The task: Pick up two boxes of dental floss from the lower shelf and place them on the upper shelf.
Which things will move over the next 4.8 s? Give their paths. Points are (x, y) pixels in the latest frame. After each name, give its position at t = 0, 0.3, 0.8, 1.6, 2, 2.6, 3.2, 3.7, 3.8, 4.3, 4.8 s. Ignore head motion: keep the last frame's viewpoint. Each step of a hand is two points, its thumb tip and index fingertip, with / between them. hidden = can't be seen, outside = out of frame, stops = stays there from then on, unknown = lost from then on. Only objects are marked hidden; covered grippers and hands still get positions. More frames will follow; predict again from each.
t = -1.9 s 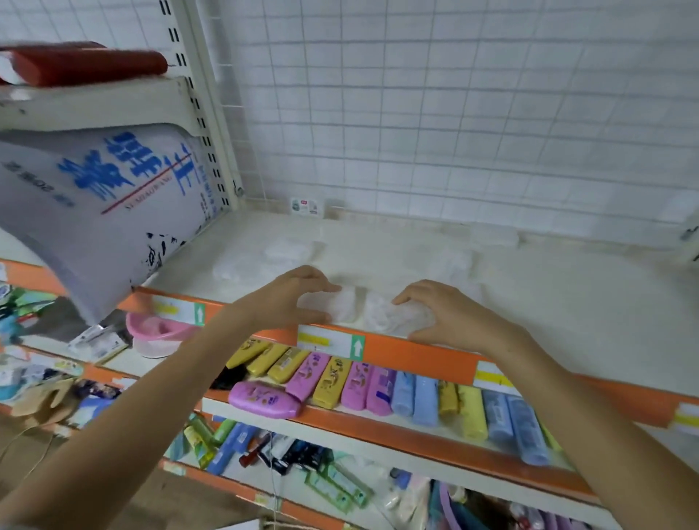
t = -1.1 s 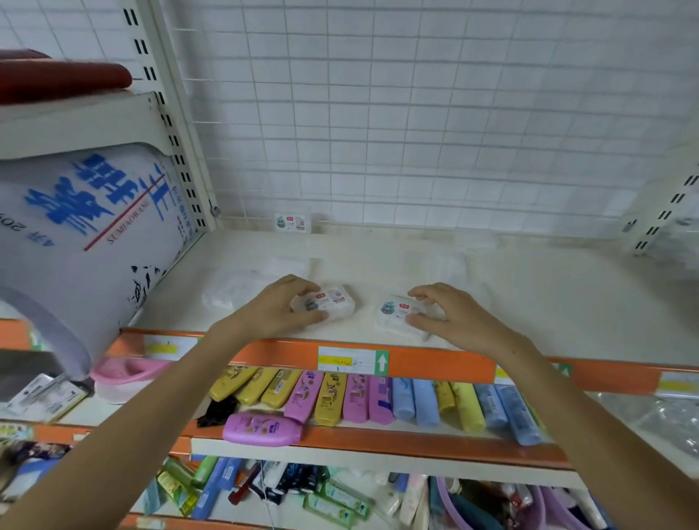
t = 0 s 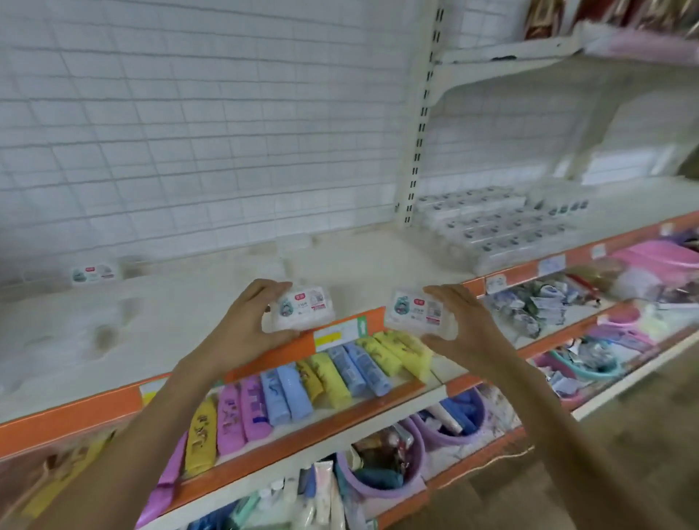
clear dental floss box: (301, 308) (464, 357) (604, 383) (547, 202) (509, 207) (506, 211) (505, 212) (516, 208) (516, 208) (516, 208) hidden
clear dental floss box: (418, 313) (605, 392) outside (632, 220) (550, 201) (529, 206) (528, 206) (537, 204) (537, 204) (537, 204) hidden
left hand: (302, 337)/(294, 286) (456, 377)/(461, 328) (598, 404)/(593, 358) (553, 214)/(540, 192) (516, 215)/(499, 197) (510, 219)/(498, 204) (509, 217)/(496, 203) (548, 214)/(532, 203) (571, 227)/(553, 220) (665, 337)/(630, 340) outside/(661, 461)
right hand: (422, 336)/(423, 285) (606, 422)/(611, 365) outside (635, 235)/(634, 204) (557, 212)/(546, 191) (539, 213)/(528, 203) (539, 213)/(529, 205) (588, 204)/(575, 202) (607, 215)/(594, 209) (669, 309)/(643, 299) (680, 389)/(641, 375)

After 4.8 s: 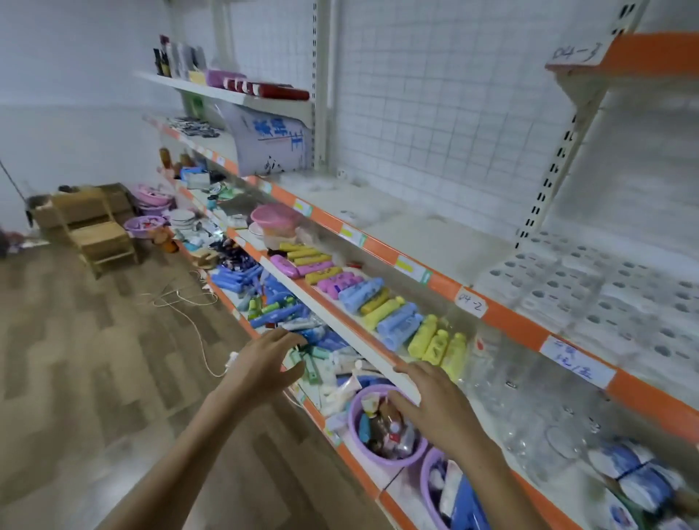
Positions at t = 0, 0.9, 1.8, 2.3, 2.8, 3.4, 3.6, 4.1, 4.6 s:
clear dental floss box: hidden (349, 193) (365, 205) (360, 197) (359, 189) (357, 193) (357, 195) (359, 197) (363, 200)
clear dental floss box: hidden (360, 183) (381, 197) stops
left hand: (308, 360)/(308, 340) (310, 204)/(315, 193) (357, 210)/(364, 197) (354, 200)/(364, 193) (357, 186)/(358, 191) (355, 179)/(360, 188) (356, 188)/(362, 187) (350, 197)/(363, 194) (353, 205)/(363, 195)
right hand: (389, 386)/(390, 359) (373, 215)/(377, 202) (387, 214)/(385, 195) (382, 212)/(393, 202) (395, 196)/(396, 206) (398, 200)/(396, 201) (395, 201)/(397, 201) (376, 212)/(399, 203) (382, 216)/(398, 204)

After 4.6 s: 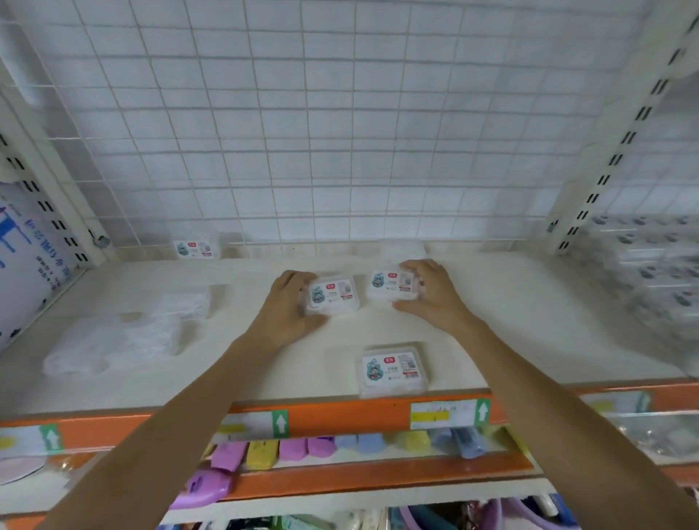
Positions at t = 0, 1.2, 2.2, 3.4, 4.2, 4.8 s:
clear dental floss box: (331, 295) outside outside outside outside outside
clear dental floss box: (393, 284) hidden outside outside outside outside
left hand: (328, 320)/(316, 282) outside outside outside outside outside

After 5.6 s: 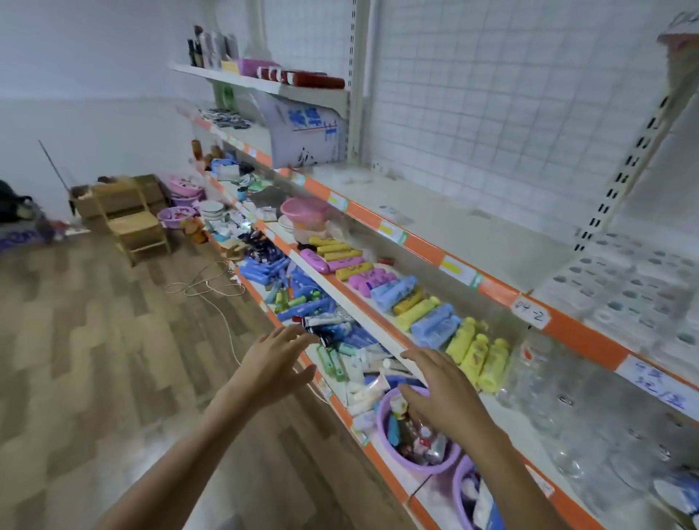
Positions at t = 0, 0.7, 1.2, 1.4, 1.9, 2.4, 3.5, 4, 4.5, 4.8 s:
left hand: (316, 364)/(320, 339) (291, 227)/(297, 211) (305, 154)/(307, 141) (310, 161)/(313, 149) (324, 180)/(332, 167) (327, 176)/(334, 166) (321, 158)/(323, 165) (320, 172)/(332, 168) (320, 174)/(333, 164) (331, 174)/(333, 168)
right hand: (399, 377)/(397, 347) (343, 234)/(348, 217) (348, 157)/(350, 147) (339, 167)/(340, 159) (337, 178)/(344, 169) (339, 177)/(346, 168) (362, 167)/(360, 171) (358, 175)/(358, 175) (350, 184)/(355, 172) (350, 184)/(359, 172)

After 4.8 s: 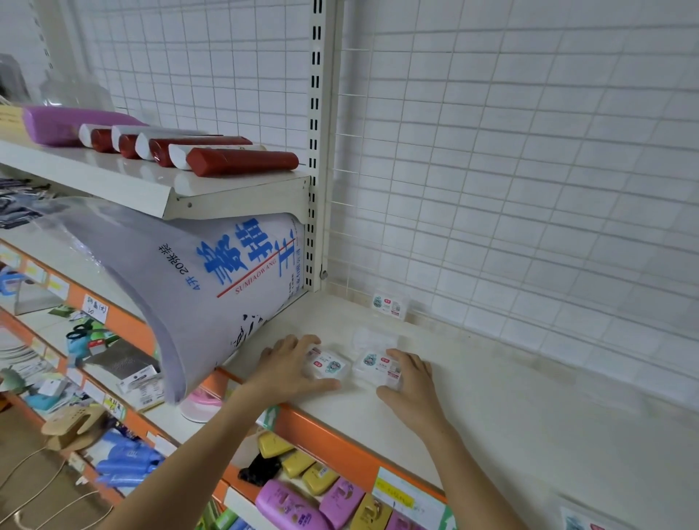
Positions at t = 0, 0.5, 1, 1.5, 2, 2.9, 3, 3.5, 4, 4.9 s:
clear dental floss box: (327, 364) (332, 369) (326, 364) (327, 366) (475, 448) hidden hidden hidden outside outside
clear dental floss box: (379, 367) (378, 376) (384, 370) (383, 372) (629, 524) hidden hidden hidden outside outside
left hand: (342, 386)/(321, 343) (350, 405)/(329, 342) (317, 387)/(318, 345) (313, 388)/(318, 348) (456, 482)/(475, 412) unknown
right hand: (381, 388)/(385, 348) (390, 393)/(376, 356) (395, 386)/(388, 349) (385, 401)/(384, 360) outside/(648, 495) unknown

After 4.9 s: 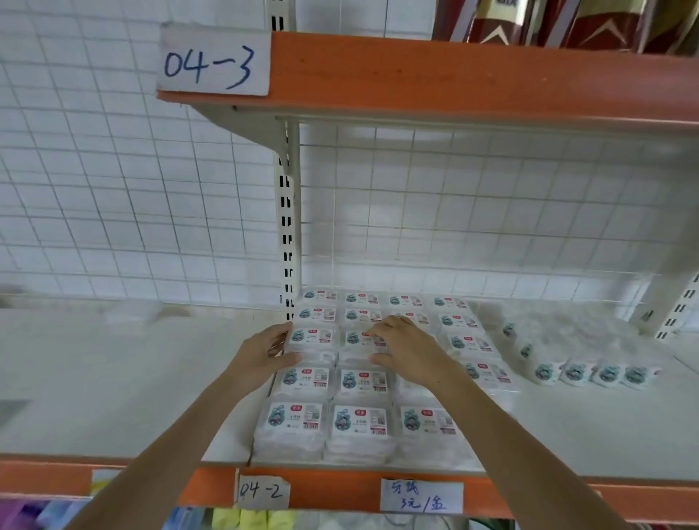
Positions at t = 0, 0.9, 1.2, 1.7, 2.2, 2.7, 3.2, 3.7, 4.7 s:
clear dental floss box: (133, 311) (133, 311) (133, 311) (133, 311) (133, 311) (133, 311) (133, 311) (131, 311) (96, 340)
left hand: (299, 358)/(293, 325) (313, 453)/(313, 406) outside outside outside outside outside outside/(25, 339) outside
right hand: (369, 352)/(367, 327) (419, 463)/(422, 421) outside outside outside outside (78, 344)/(100, 317) (117, 327)/(141, 300) (70, 342)/(115, 323)

